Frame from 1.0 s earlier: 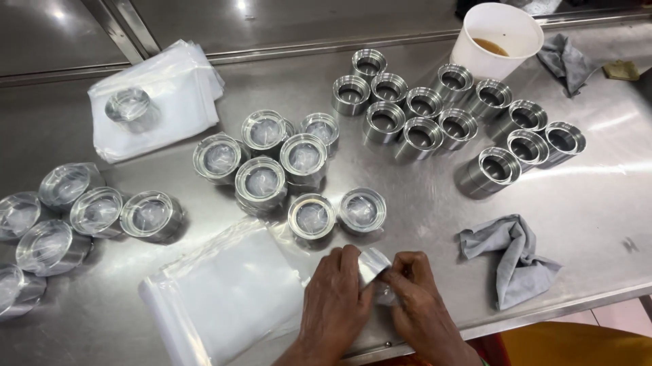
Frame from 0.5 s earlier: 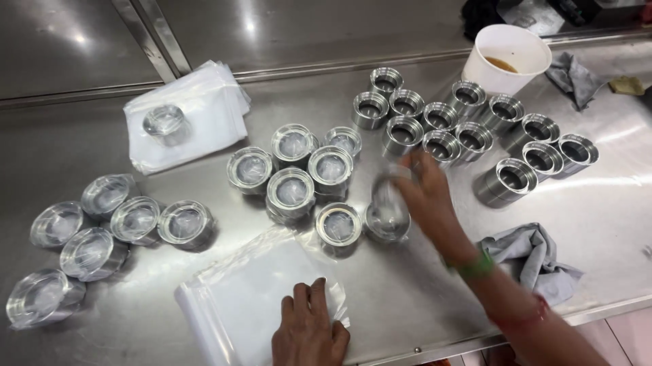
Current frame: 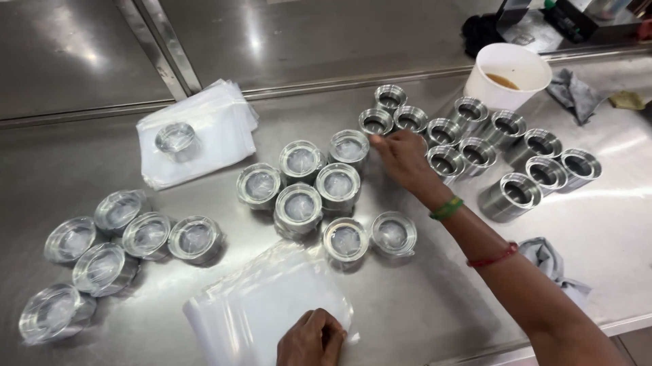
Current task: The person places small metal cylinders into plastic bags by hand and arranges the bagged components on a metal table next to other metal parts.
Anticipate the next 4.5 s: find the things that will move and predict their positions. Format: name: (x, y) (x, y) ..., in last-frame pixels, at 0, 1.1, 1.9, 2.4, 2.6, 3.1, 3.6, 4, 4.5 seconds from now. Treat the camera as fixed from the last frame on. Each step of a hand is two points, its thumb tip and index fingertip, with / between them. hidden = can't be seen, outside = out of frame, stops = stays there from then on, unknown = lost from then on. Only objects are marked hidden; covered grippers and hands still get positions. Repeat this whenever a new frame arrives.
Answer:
metal cylinder: (444, 165) (387, 302) (402, 296) (396, 238) (357, 233) stops
metal cylinder: (510, 196) (510, 196) (510, 196) (510, 196) (510, 196) (523, 189) (428, 294) (384, 308) (389, 307)
clear plastic bag: (311, 302) (358, 302) (409, 312) (393, 242) (356, 235) stops
clear plastic bag: hidden hidden hidden hidden hidden (343, 312) (348, 305) (345, 309) (409, 318)
left hand: (338, 332)/(334, 328) (375, 316)/(367, 319) (400, 312)/(384, 288) (391, 360)/(364, 316) (366, 333)/(353, 318) (375, 346)/(371, 343) (380, 320)/(375, 335) (370, 320)/(362, 320) (373, 333)/(367, 300)
right hand: (377, 143)/(397, 162) (390, 283)/(396, 266) (412, 333)/(401, 320) (389, 240)/(390, 231) (353, 219)/(356, 207) (485, 194)/(523, 171) (414, 300)/(415, 251) (384, 306)/(390, 280) (408, 321)/(408, 314)

